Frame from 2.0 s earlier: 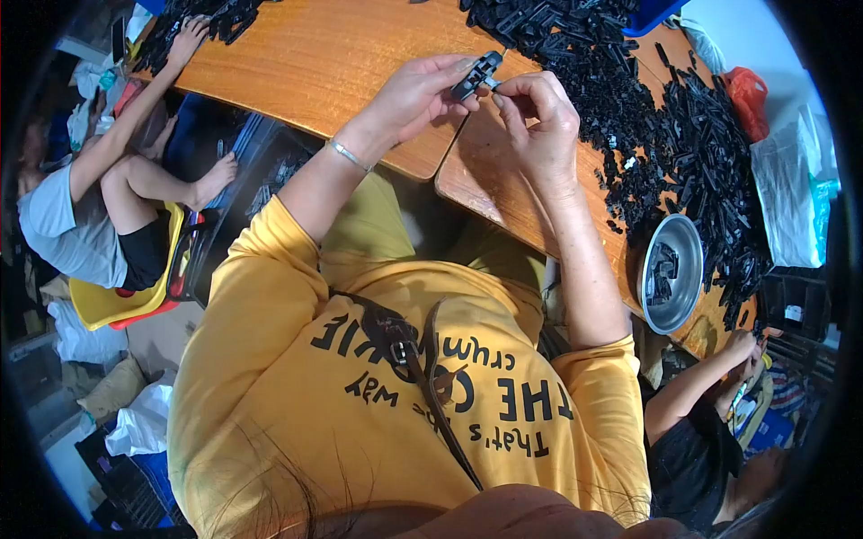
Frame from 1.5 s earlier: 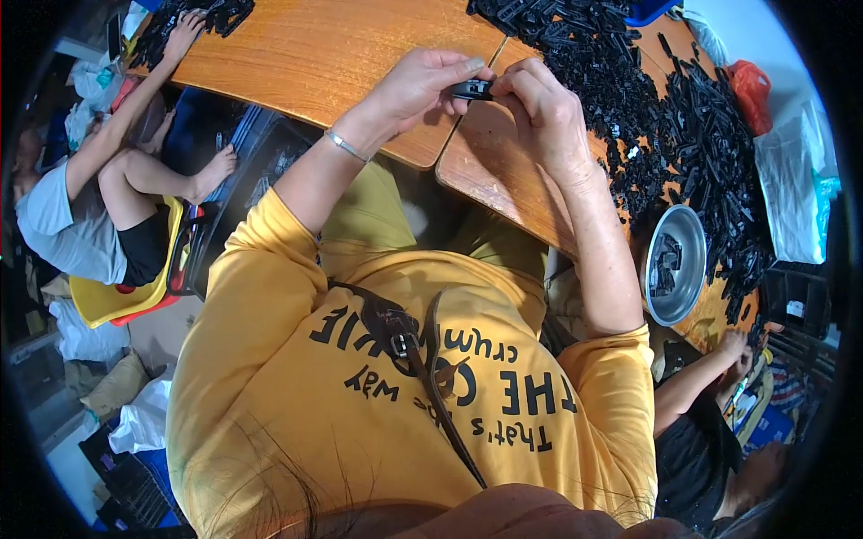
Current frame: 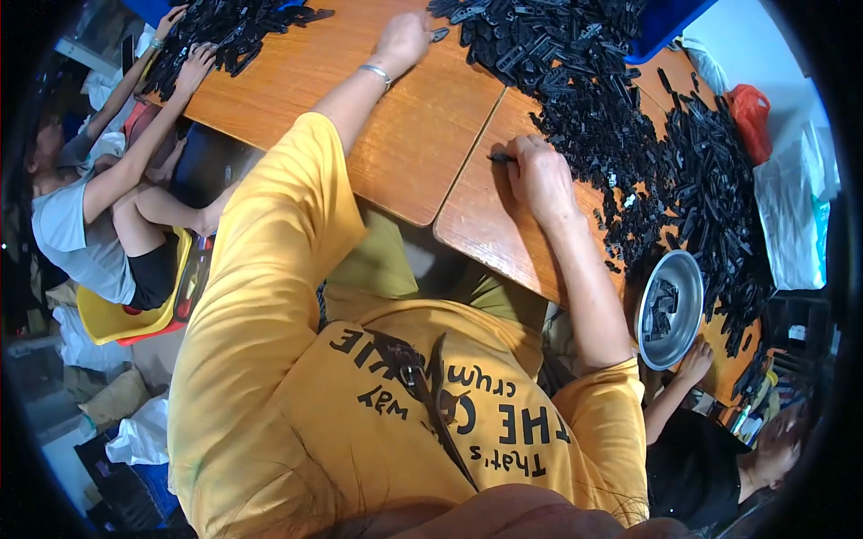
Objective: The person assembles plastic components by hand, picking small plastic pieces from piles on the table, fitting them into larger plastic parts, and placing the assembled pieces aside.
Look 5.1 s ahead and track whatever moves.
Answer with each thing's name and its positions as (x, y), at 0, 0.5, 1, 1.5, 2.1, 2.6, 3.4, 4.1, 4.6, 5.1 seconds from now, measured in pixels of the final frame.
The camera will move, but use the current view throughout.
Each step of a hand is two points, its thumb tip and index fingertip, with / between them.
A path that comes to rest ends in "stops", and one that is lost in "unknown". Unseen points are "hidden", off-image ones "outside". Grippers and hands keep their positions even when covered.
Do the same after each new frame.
black oblong plastic housing: (437, 35) (458, 101) (480, 123) (494, 128) (504, 127) (495, 128) hidden hidden hidden hidden
small black plastic insert: (500, 158) (487, 127) (502, 137) (514, 141) (521, 132) hidden hidden hidden hidden hidden
small black plastic insert: hidden hidden hidden hidden hidden hidden (534, 153) (518, 161) (514, 166) (531, 157)
black oblong plastic housing: hidden hidden hidden hidden hidden hidden hidden (513, 109) (515, 126) (532, 136)
left hand: (434, 32)/(425, 30) (445, 103)/(456, 95) (470, 119)/(489, 113) (480, 122)/(503, 116) (491, 124)/(513, 110) (496, 138)/(506, 117) (440, 107)/(445, 88) (509, 118)/(521, 97) (501, 116)/(505, 99) (509, 124)/(520, 110)
right hand: (511, 163)/(515, 154) (492, 140)/(503, 138) (502, 146)/(516, 142) (522, 153)/(530, 151) (522, 143)/(531, 142) (502, 149)/(513, 145) (536, 162)/(544, 157) (524, 170)/(531, 166) (517, 177)/(529, 171) (531, 166)/(543, 165)

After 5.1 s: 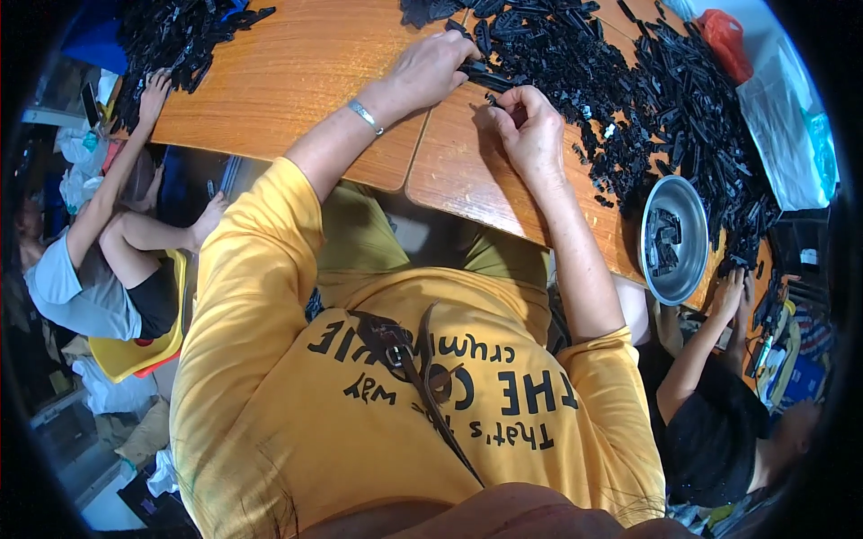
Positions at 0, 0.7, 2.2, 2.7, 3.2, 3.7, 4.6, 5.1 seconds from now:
black oblong plastic housing: (471, 66) (481, 70) (308, 181) hidden hidden hidden hidden hidden
small black plastic insert: (492, 100) (498, 82) hidden hidden hidden hidden hidden hidden
black oblong plastic housing: hidden hidden (420, 88) (424, 84) (436, 100) (446, 100) (456, 110) (324, 173)
small black plastic insert: hidden hidden hidden hidden (516, 118) (468, 103) hidden hidden
left hand: (464, 73)/(473, 56) (478, 76)/(484, 59) (310, 187)/(321, 172) (415, 79)/(411, 74) (429, 104)/(423, 91) (456, 112)/(461, 94) (462, 124)/(469, 105) (322, 184)/(331, 163)
right hand: (494, 110)/(506, 106) (500, 91)/(509, 88) (413, 165)/(420, 154) (531, 120)/(538, 114) (512, 130)/(527, 121) (472, 112)/(479, 104) (468, 123)/(482, 99) (421, 157)/(427, 139)

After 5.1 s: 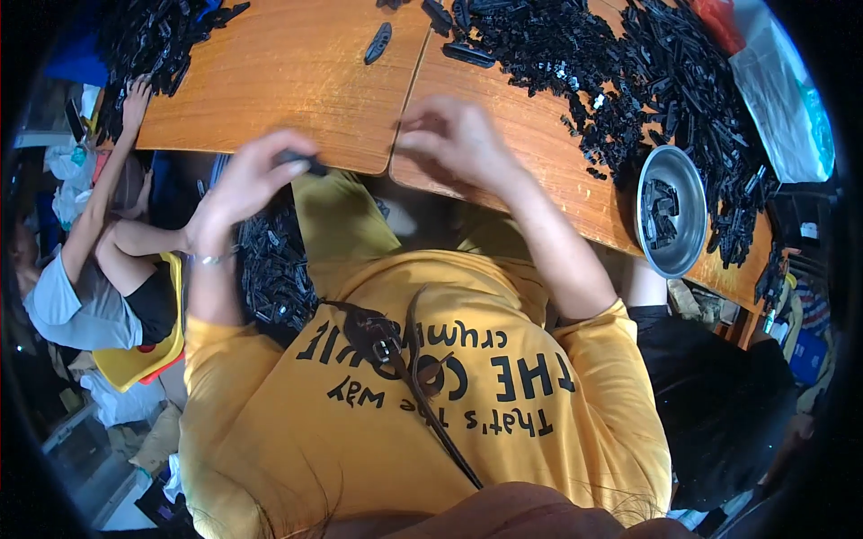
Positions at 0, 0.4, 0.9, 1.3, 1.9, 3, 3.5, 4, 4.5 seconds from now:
black oblong plastic housing: (468, 54) (468, 54) (472, 66) (466, 70) (465, 68) (438, 105) hidden hidden hidden
small black plastic insert: hidden hidden (497, 89) (493, 88) (491, 71) hidden hidden hidden hidden
black oblong plastic housing: (378, 43) (378, 43) (378, 43) (378, 43) (378, 43) (378, 43) (378, 43) (383, 35) (396, 48)
small black plastic insert: hidden hidden hidden hidden hidden hidden hidden (514, 100) (478, 101)
left hand: (303, 173)/(310, 151) (403, 69)/(406, 57) (457, 74)/(452, 70) (453, 73)/(450, 59) (461, 78)/(456, 60) (435, 116)/(436, 100) (249, 215)/(248, 203) (388, 43)/(373, 33) (394, 56)/(397, 54)
right hand: (402, 137)/(407, 119) (526, 89)/(526, 81) (506, 96)/(505, 87) (509, 97)/(512, 90) (497, 82)/(502, 76) (442, 122)/(456, 105) (534, 99)/(550, 100) (520, 113)/(526, 105) (476, 107)/(482, 99)

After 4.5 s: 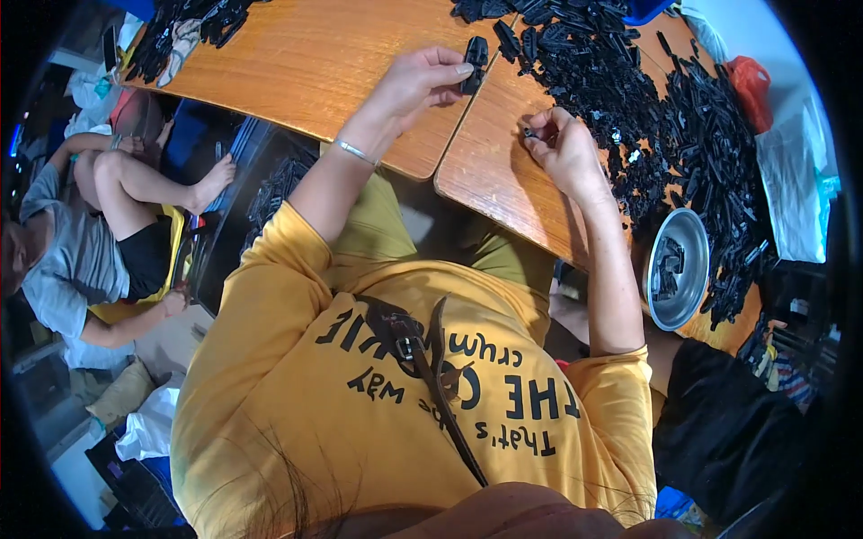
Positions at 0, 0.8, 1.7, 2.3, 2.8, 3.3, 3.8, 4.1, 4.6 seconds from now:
black oblong plastic housing: (473, 65) (483, 82) (481, 81) (468, 102) hidden hidden hidden hidden hidden
small black plastic insert: (530, 133) (496, 77) hidden hidden hidden hidden hidden hidden hidden
black oblong plastic housing: hidden hidden hidden hidden hidden hidden (507, 39) (519, 56) (527, 68)
small black plastic insert: hidden hidden hidden hidden hidden (555, 133) (540, 124) (544, 77) (540, 71)
left hand: (463, 71)/(466, 69) (478, 92)/(485, 63) (479, 91)/(484, 59) (480, 119)/(482, 88) (286, 159)/(292, 142) (504, 34)/(513, 25) (506, 37)/(505, 26) (513, 62)/(523, 42) (525, 84)/(534, 58)
right hand: (527, 138)/(534, 132) (500, 88)/(509, 87) (495, 105)/(501, 103) (465, 127)/(491, 117) (549, 134)/(559, 126) (559, 139)/(565, 133) (541, 138)/(553, 134) (545, 90)/(555, 89) (542, 83)/(553, 84)

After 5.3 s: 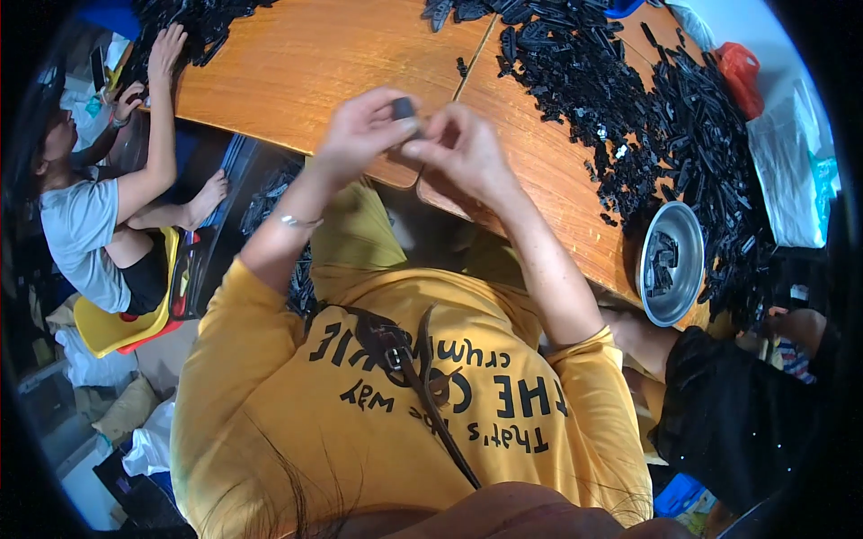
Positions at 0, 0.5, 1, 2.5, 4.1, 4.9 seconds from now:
black oblong plastic housing: hidden (443, 17) (450, 28) (467, 77) hidden hidden
small black plastic insert: (461, 66) (455, 66) (439, 94) hidden hidden hidden
left hand: (410, 125)/(417, 107) (416, 33)/(405, 27) (448, 33)/(438, 23) (464, 78)/(479, 69) (348, 87)/(359, 65) (444, 34)/(437, 23)
right hand: (406, 150)/(428, 140) (456, 71)/(468, 66) (444, 98)/(463, 94) (479, 71)/(489, 69) (515, 75)/(513, 66) (503, 108)/(504, 100)

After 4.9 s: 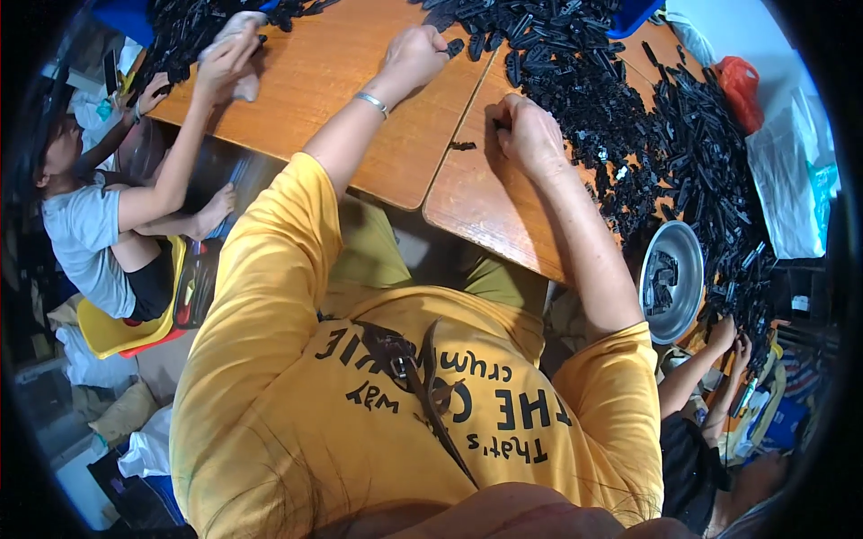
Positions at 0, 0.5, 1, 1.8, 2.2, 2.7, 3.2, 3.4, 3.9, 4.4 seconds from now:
black oblong plastic housing: (452, 49) (463, 70) (475, 82) (493, 92) (491, 98) (480, 106) hidden hidden hidden hidden
small black plastic insert: (499, 124) (490, 130) (498, 104) (513, 101) hidden hidden hidden hidden hidden hidden
black oblong plastic housing: hidden hidden hidden hidden hidden hidden hidden hidden (473, 56) (465, 84)
small black plastic insert: (462, 146) (462, 146) (462, 146) (462, 146) (462, 146) (462, 146) (462, 146) (454, 157) (466, 156) (489, 119)
left hand: (445, 57)/(439, 46) (456, 65)/(442, 62) (473, 77)/(471, 83) (482, 88)/(500, 84) (485, 100)/(501, 86) (488, 127)/(492, 113) (258, 223)/(256, 198) (374, 116)/(371, 107) (470, 61)/(455, 54) (459, 90)/(452, 74)
right hand: (502, 130)/(504, 122) (502, 137)/(507, 130) (489, 122)/(508, 120) (511, 112)/(523, 111) (501, 110)/(510, 109) (470, 136)/(490, 135) (458, 159)/(465, 144) (462, 165)/(465, 154) (478, 167)/(478, 155) (493, 132)/(502, 128)

